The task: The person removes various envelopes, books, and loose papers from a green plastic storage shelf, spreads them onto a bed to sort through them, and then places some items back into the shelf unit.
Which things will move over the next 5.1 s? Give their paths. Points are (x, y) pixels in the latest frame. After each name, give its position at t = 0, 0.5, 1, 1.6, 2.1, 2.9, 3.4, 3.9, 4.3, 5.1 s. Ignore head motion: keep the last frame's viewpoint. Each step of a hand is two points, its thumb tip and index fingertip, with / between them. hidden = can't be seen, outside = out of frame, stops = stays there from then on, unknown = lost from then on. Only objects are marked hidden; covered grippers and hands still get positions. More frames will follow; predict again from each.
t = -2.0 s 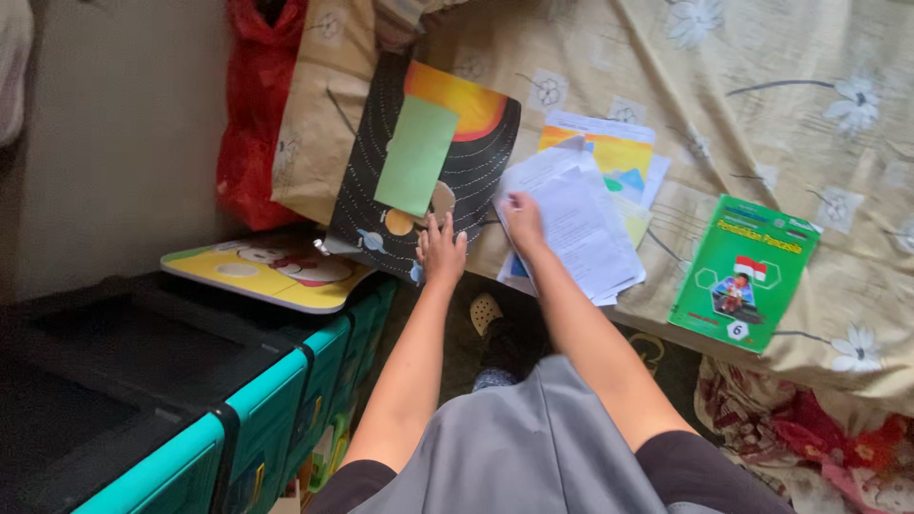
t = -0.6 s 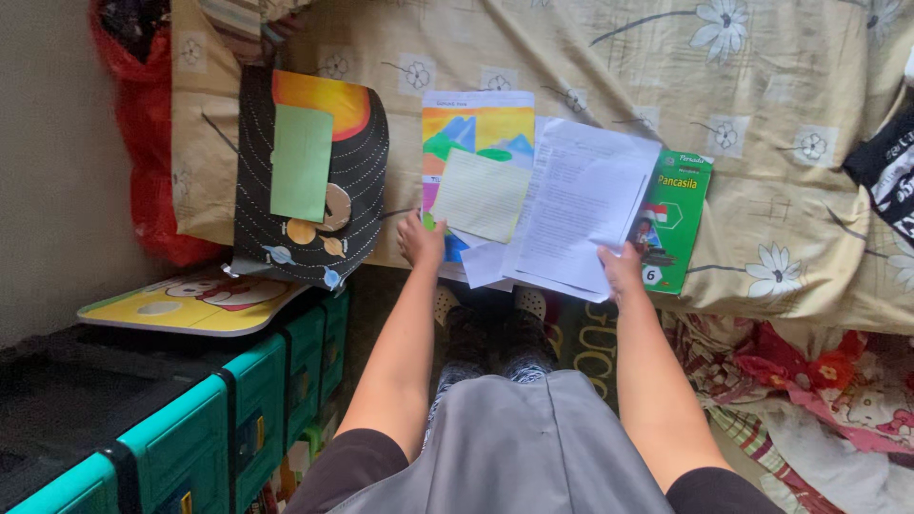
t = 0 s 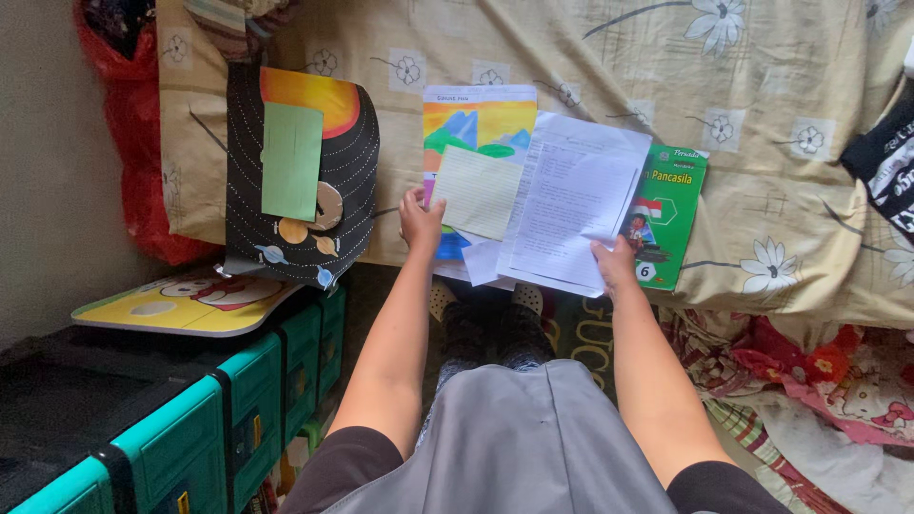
black solar system poster: (300, 176) (300, 176) (300, 176) (300, 176) (300, 176) (300, 176) (300, 176) (300, 176) (315, 149) (290, 166)
colorful mountain drawing: (476, 147) (484, 141) (433, 146) (308, 172) (298, 180) (301, 185) (310, 180) (321, 175) (358, 178) (363, 181)
pale yellow lined paper: (477, 191) (479, 188) (455, 185) (341, 210) (383, 199) (437, 213) (363, 233) (352, 226) (358, 238) (362, 241)
small white paper slip: (483, 261) (483, 261) (489, 261) (401, 283) (318, 232) (312, 229) (312, 226) (293, 225) (305, 220) (296, 221)
thin bunch of white printed sheets: (574, 204) (572, 202) (601, 193) (496, 209) (456, 231) stops
left hand: (444, 203)/(423, 193) (440, 177)/(426, 166) (420, 187)/(402, 162) (307, 218)/(289, 202) (276, 202)/(275, 188) (355, 244)/(310, 258) (338, 249)/(315, 248) (333, 222)/(331, 212) (315, 215)/(285, 200) (328, 223)/(287, 204)
right hand: (591, 241)/(597, 236) (590, 239)/(596, 232) (599, 238)/(604, 227) (524, 203)/(548, 195) (430, 222)/(430, 214) (485, 238)/(485, 225) (399, 190)/(378, 174) (384, 235)/(396, 220) (395, 254)/(416, 244) (424, 219)/(441, 227)

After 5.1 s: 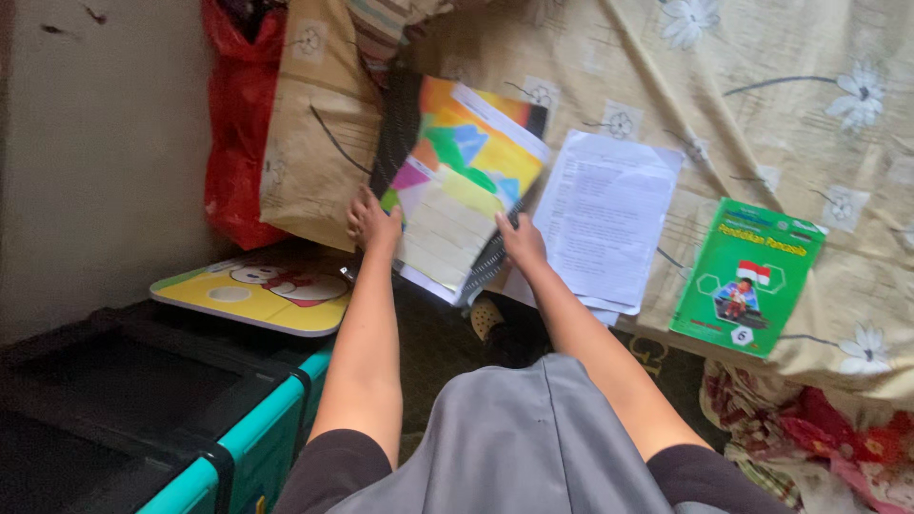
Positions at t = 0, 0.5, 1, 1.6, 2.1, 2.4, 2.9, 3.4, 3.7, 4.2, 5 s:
black solar system poster: (400, 143) (385, 173) stops
colorful mountain drawing: (464, 168) (437, 164) (446, 171) stops
pale yellow lined paper: (448, 228) (418, 215) stops
small white paper slip: (411, 197) (386, 198) (386, 198) (386, 198) hidden hidden hidden hidden hidden hidden hidden
thin bunch of white printed sheets: (607, 221) (586, 214) (588, 212) (591, 224) (608, 287) stops
left hand: (399, 207)/(363, 182) (455, 231)/(458, 204) (523, 252)/(504, 220) (534, 272)/(524, 245) (531, 398)/(512, 360) outside outside outside outside outside outside
right hand: (501, 217)/(514, 227) (590, 250)/(636, 231) (584, 261)/(621, 242) (630, 279)/(661, 262) (538, 385)/(542, 345) outside outside outside outside outside outside

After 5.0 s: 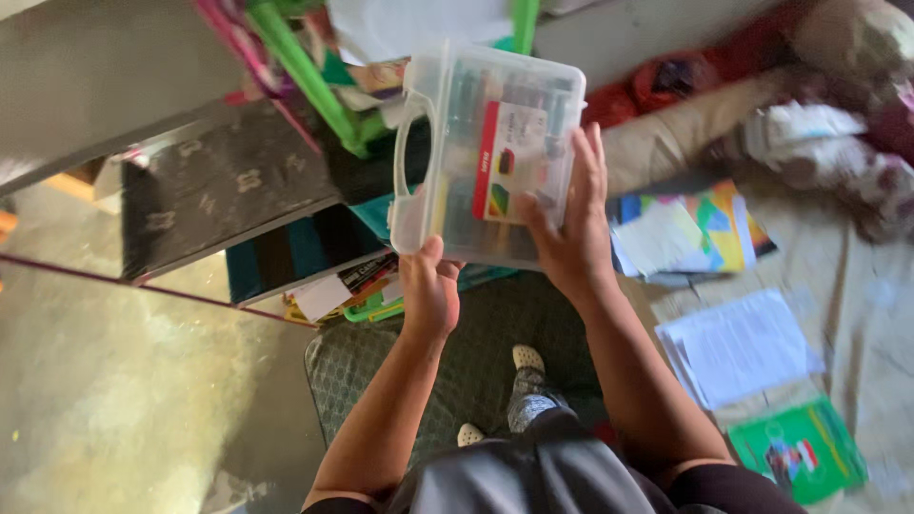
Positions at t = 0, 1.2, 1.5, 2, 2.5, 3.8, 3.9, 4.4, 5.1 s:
clear plastic crayon case: (493, 154) (831, 318) (882, 310) stops
cartoon drawing book: (366, 101) (366, 101) (366, 101) (366, 101) (366, 101) (455, 84) (435, 111) (460, 123) (731, 193)
blank white sheet: (414, 26) (414, 26) (414, 26) (414, 26) (414, 26) (497, 172) (525, 201) (555, 213) outside
left hand: (433, 236)/(432, 200) (844, 316)/(846, 283) (832, 324)/(831, 295) (764, 282)/(754, 244) (612, 249)/(586, 210) (350, 210)/(417, 176) (364, 198)/(421, 174) (484, 239)/(450, 202) (730, 206)/(716, 178)
right hand: (524, 200)/(566, 140) (819, 313)/(803, 317) (816, 302)/(793, 294) (769, 235)/(769, 228) (616, 212)/(608, 196) (562, 198)/(557, 182) (600, 211)/(586, 207) (639, 210)/(626, 182) outside

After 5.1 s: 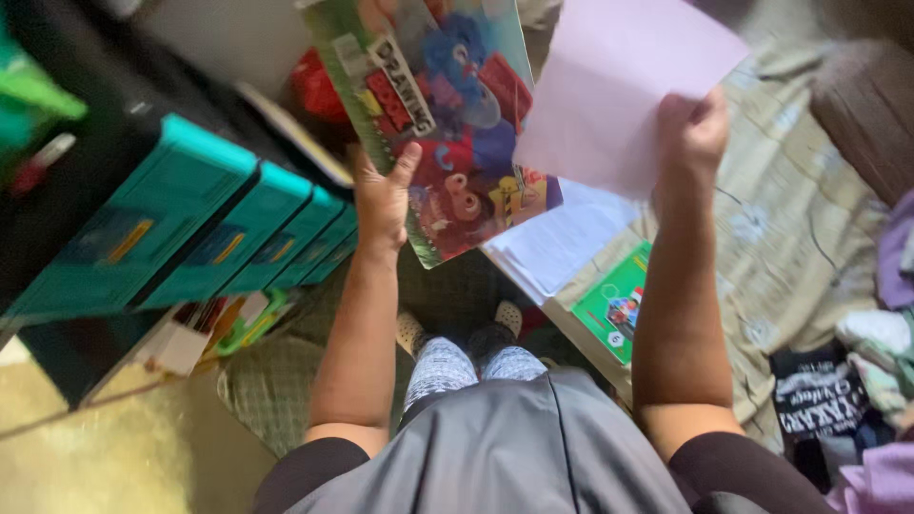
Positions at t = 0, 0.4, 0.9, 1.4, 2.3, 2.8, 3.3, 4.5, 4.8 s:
cartoon drawing book: (436, 121) (514, 122) (504, 155) (524, 143) (491, 102) stops
blank white sheet: (628, 93) (632, 175) (604, 175) (584, 180) stops
left hand: (415, 149)/(393, 123) (491, 135)/(482, 122) (484, 157)/(477, 151) (449, 145)/(445, 138) (463, 159)/(452, 146) (312, 150)/(289, 131) (110, 144)/(25, 125) outside outside
right hand: (670, 99)/(674, 100) (633, 206)/(640, 201) (610, 207)/(626, 204) (539, 158)/(541, 155) (490, 146)/(496, 135) (299, 132)/(290, 122) (96, 35)/(114, 43) outside outside

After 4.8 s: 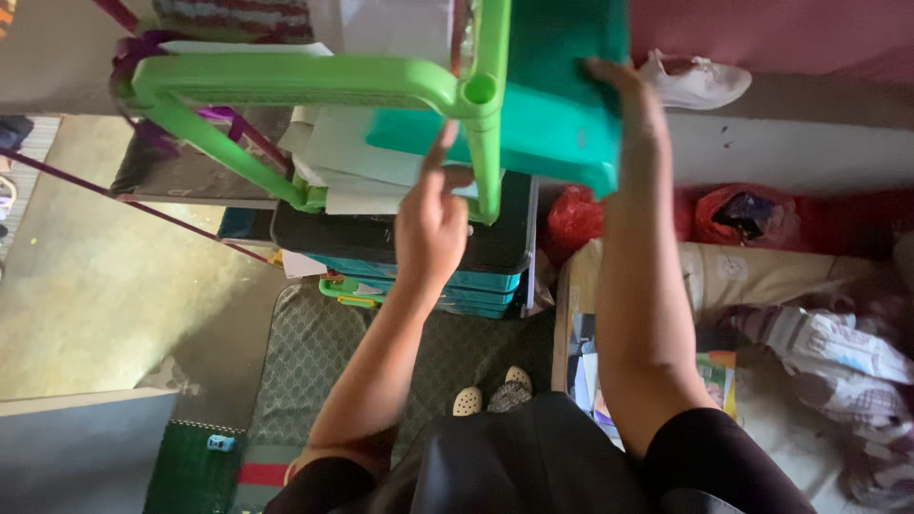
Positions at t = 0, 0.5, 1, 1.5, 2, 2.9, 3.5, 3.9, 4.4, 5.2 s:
green translucent plastic folder: (536, 100) (717, 197) (718, 367) (686, 412) (714, 383) (708, 397) stops
thick stack of printed papers: (364, 150) (364, 150) (364, 150) (364, 150) (364, 150) (364, 150) (364, 150) (364, 150) (456, 134) (454, 133)
left hand: (457, 197)/(461, 147) (563, 254)/(593, 268) (648, 312)/(663, 287) (672, 353)/(684, 338) (691, 333)/(711, 314) (641, 312)/(648, 297) (494, 265)/(491, 235) (389, 234)/(354, 190) (375, 221)/(336, 162) (357, 199)/(381, 170)
right hand: (592, 71)/(586, 65) (802, 234)/(787, 247) (768, 435)/(766, 403) (706, 449)/(707, 443) (710, 414)/(711, 427) (657, 311)/(660, 306) (510, 260)/(517, 252) (430, 216)/(433, 199) (390, 191)/(401, 117) (393, 161)/(405, 134)

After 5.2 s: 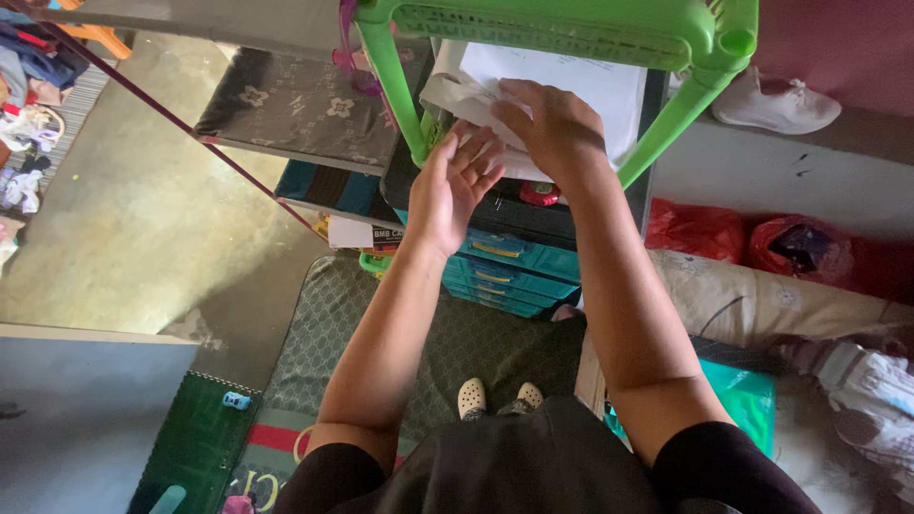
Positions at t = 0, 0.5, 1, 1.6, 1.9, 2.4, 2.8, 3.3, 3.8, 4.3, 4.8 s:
thick stack of printed papers: (536, 103) (526, 108) (531, 108) (523, 103) (525, 98) (521, 151) (530, 192) (533, 230) (542, 273) (541, 303) (544, 306)
left hand: (449, 139)/(469, 120) (456, 127)/(465, 113) (449, 135)/(457, 107) (443, 123)/(439, 86) (420, 113)/(438, 93) (425, 138)/(449, 135) (460, 197)/(463, 170) (457, 242)/(456, 213) (476, 303)/(472, 248) (472, 350)/(473, 301) (462, 341)/(466, 299)
right hand: (495, 105)/(506, 84) (526, 74)/(534, 74) (498, 141)/(512, 72) (517, 87)/(503, 67) (503, 87)/(495, 67) (532, 247)/(507, 232) (537, 326)/(530, 262) (655, 220)/(662, 223) (643, 278)/(626, 250) (639, 315)/(633, 282) (631, 327)/(632, 292)

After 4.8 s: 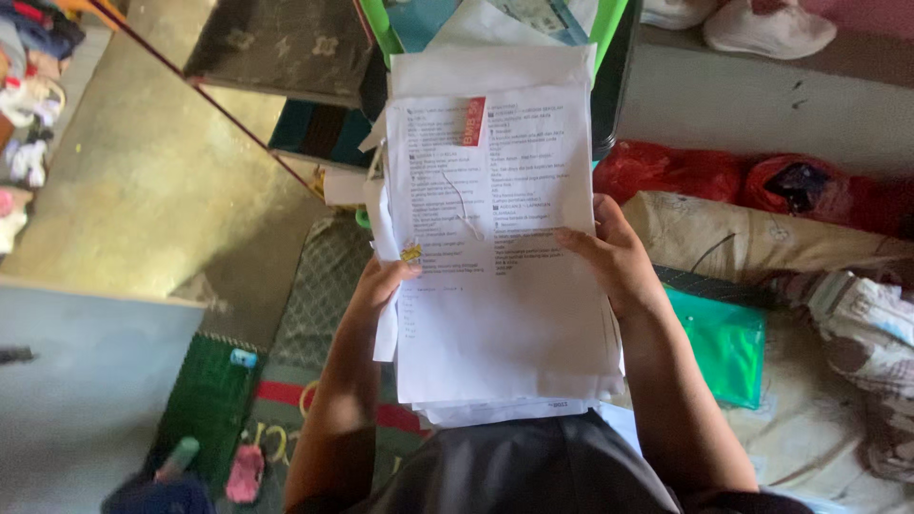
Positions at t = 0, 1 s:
thick stack of printed papers: (500, 240) (476, 252)
right hand: (560, 234)/(565, 203) (498, 47)/outside

